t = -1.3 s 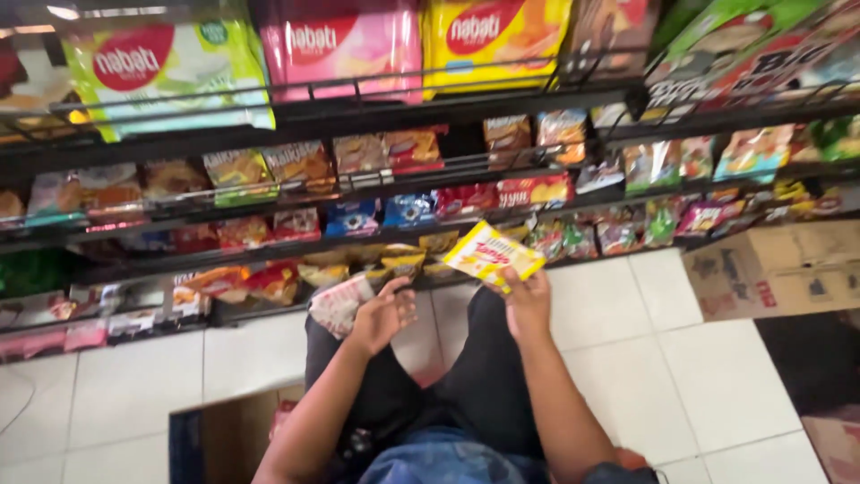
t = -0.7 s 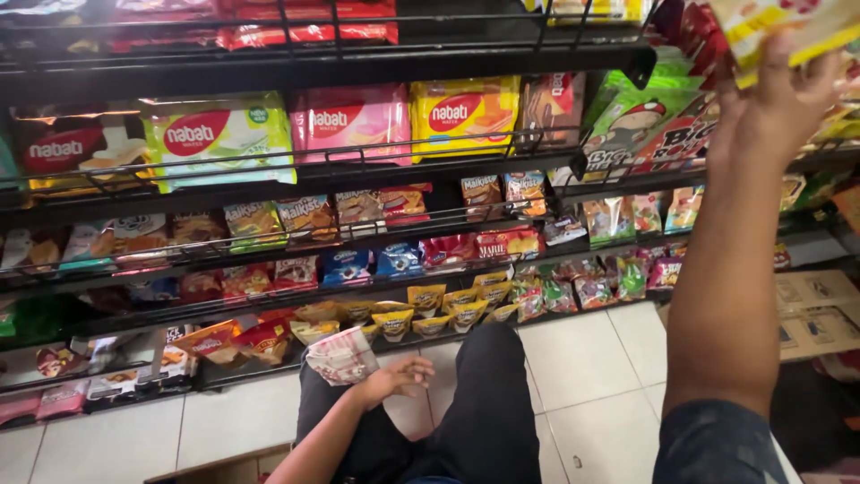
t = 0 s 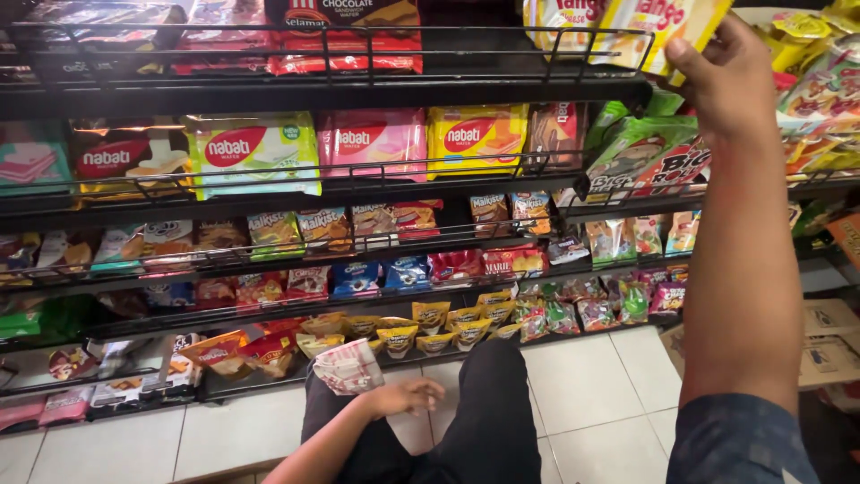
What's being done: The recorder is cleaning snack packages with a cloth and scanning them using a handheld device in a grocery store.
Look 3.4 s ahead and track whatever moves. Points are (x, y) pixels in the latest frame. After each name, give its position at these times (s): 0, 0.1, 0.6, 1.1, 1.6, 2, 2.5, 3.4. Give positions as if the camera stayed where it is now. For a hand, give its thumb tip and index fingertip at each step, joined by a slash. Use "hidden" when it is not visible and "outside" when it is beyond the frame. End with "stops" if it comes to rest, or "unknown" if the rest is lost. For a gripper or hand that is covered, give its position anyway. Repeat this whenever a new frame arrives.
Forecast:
yellow Tango wafer pack: (658, 30) (635, 26) (598, 26) (626, 56) hidden hidden hidden hidden
white cloth with red stripes: (348, 367) (348, 367) (348, 367) (348, 367) (348, 367) (348, 367) (336, 395) (295, 441)
left hand: (429, 400)/(441, 390) (434, 405)/(445, 395) (439, 410)/(447, 401) (429, 393)/(439, 384) (318, 416)/(326, 415) (321, 444)/(322, 445) outside outside
right hand: (674, 44)/(683, 19) (662, 31)/(668, 9) (639, 35)/(649, 15) (693, 51)/(689, 72) (463, 403)/(462, 398) (417, 415)/(409, 400) (344, 451)/(333, 422) (330, 468)/(320, 470)

